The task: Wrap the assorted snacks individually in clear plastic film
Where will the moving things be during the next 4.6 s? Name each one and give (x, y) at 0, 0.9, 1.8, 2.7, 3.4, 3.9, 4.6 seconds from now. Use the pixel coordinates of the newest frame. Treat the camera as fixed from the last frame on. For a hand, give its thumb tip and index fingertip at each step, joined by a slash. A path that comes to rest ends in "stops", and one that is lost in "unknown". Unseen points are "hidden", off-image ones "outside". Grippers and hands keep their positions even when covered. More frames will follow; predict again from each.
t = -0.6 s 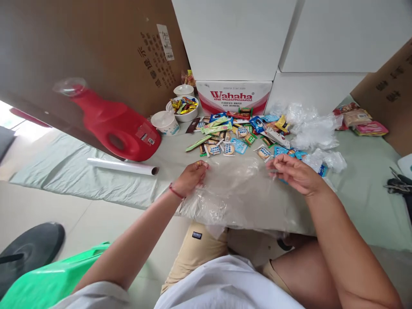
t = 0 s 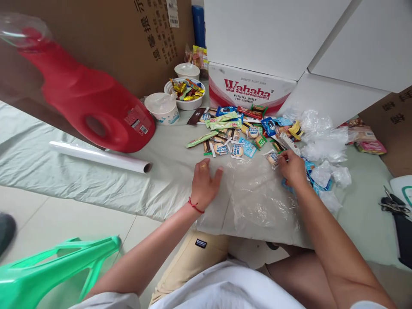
clear plastic film sheet: (261, 196) (268, 196) (252, 184) (243, 174) (250, 195) (248, 193) (250, 185)
left hand: (219, 167)/(212, 159) (253, 177)/(244, 180) unknown
right hand: (279, 156)/(278, 157) (282, 154)/(279, 153) (277, 156)/(275, 154) (266, 181)/(265, 181) (215, 234)/(217, 243) (226, 228)/(220, 223) (243, 210)/(243, 213)

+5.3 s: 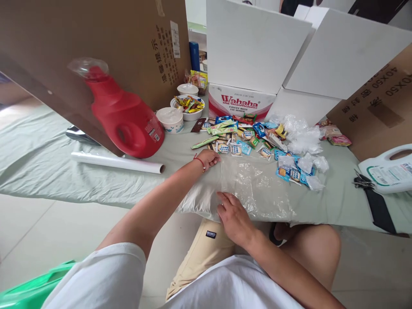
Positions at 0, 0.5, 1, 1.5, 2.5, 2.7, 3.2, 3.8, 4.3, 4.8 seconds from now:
clear plastic film sheet: (254, 187) (257, 191) (253, 191) (240, 188) (240, 192) (243, 190) (247, 188) (245, 191) stops
blue and white cracker packet: (265, 152) (265, 152) (265, 152) (265, 152) (238, 176) (238, 177) (238, 177) hidden hidden hidden
blue and white cracker packet: (236, 149) (236, 149) (236, 149) (236, 149) (236, 149) (236, 149) (260, 139) (239, 175) (239, 175) hidden
blue and white cracker packet: (223, 148) (223, 148) (223, 148) (223, 148) (223, 148) (223, 148) (223, 148) (223, 148) (222, 148) (240, 176)
left hand: (223, 156)/(220, 154) (242, 180)/(247, 178) (232, 170)/(234, 170) (226, 173)/(225, 163) stops
right hand: (222, 211)/(217, 212) (214, 207)/(207, 197) (211, 219)/(208, 219) (256, 179)/(254, 173) (236, 180)/(234, 168) (240, 154)/(230, 152) (255, 149)/(254, 136) (228, 147)/(231, 148) (219, 151)/(227, 145) (232, 150)/(235, 146)

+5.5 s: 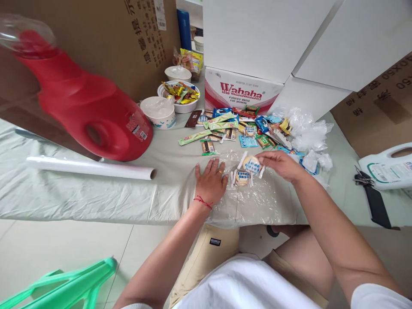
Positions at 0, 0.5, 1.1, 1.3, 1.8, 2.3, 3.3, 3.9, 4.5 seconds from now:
clear plastic film sheet: (251, 196) (249, 195) (252, 194) (247, 195) (245, 195) (242, 191) (238, 172) (237, 173) (243, 182)
blue and white cracker packet: (252, 166) (240, 175) (247, 172) (241, 177) (239, 180) stops
left hand: (226, 174)/(226, 163) (226, 174)/(225, 162) (226, 174)/(226, 162) (226, 174)/(226, 163) (223, 171)/(224, 161) (219, 205)/(227, 189) (203, 163)/(200, 158) (219, 173)/(213, 174) (224, 171)/(222, 171)
right hand: (258, 157)/(252, 159) (239, 186)/(234, 165) (245, 183)/(239, 161) (239, 187)/(233, 165) (243, 195)/(239, 173) (257, 225)/(251, 213) (254, 152)/(253, 148) (239, 159)/(240, 159) (243, 199)/(238, 202)

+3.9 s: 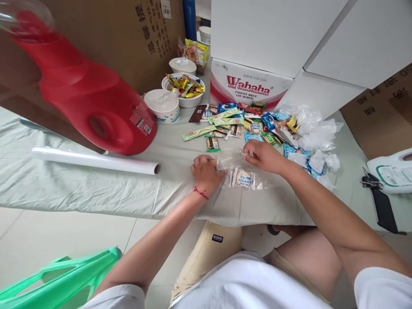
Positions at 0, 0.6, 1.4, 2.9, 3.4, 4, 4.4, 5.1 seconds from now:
clear plastic film sheet: (241, 172) (247, 180) (261, 185) (357, 174) (350, 158) (344, 146) stops
blue and white cracker packet: (243, 178) (240, 177) (252, 183) (354, 174) (348, 159) (343, 146) stops
folded clear plastic film: (326, 182) (326, 182) (326, 182) (326, 182) (326, 182) (323, 184) (281, 170) (273, 172)
left hand: (223, 171)/(217, 171) (228, 169)/(226, 170) (243, 184)/(247, 176) unknown
right hand: (244, 158)/(245, 158) (247, 198)/(241, 201) (270, 184)/(273, 185) (361, 172)/(359, 174) unknown

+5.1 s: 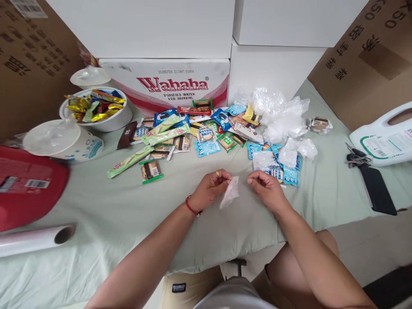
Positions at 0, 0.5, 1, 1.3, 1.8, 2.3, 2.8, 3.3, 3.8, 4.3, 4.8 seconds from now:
folded clear plastic film: (230, 192) (234, 191) (230, 197) (229, 197) (228, 197) (235, 199) (241, 195) (232, 196) (233, 195) (233, 179) (238, 182)
white plastic bowl: (97, 112) (97, 112) (101, 109) (110, 113) (187, 93) (184, 129) (385, 134) (340, 142) stops
bunch of yellow and red snack bars: (95, 106) (95, 106) (102, 103) (103, 106) (187, 138) (194, 142) (201, 145) stops
left hand: (235, 181)/(231, 183) (179, 156)/(181, 158) (124, 118)/(131, 124) (112, 126)/(117, 132) (151, 93)/(144, 101) (192, 152)/(197, 146) (235, 199)/(237, 190) (228, 207)/(228, 195) (225, 180)/(227, 170) (238, 188)/(235, 186) (242, 194)/(240, 192)
right hand: (247, 179)/(247, 183) (237, 189)/(236, 188) (236, 191)/(233, 191) (235, 192)/(231, 192) (234, 192)/(230, 192) (251, 199)/(244, 170) (360, 171)/(353, 170) (340, 159)/(335, 151) (241, 188)/(241, 187) (238, 193)/(234, 194) (240, 190)/(238, 190)

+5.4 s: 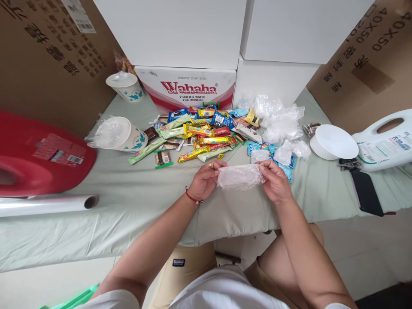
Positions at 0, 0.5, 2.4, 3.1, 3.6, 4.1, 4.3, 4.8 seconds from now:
folded clear plastic film: (240, 176) (240, 174) (228, 165) (229, 180) (226, 181) (220, 185) (216, 186) (229, 200)
left hand: (222, 171)/(218, 173) (240, 192)/(228, 170) unknown
right hand: (258, 167)/(260, 169) (255, 167)/(256, 169) (270, 172)/(269, 173) (250, 187)/(244, 189) (241, 188)/(243, 186) (246, 196)/(249, 194) (251, 200)/(252, 197) (243, 206)/(246, 201)

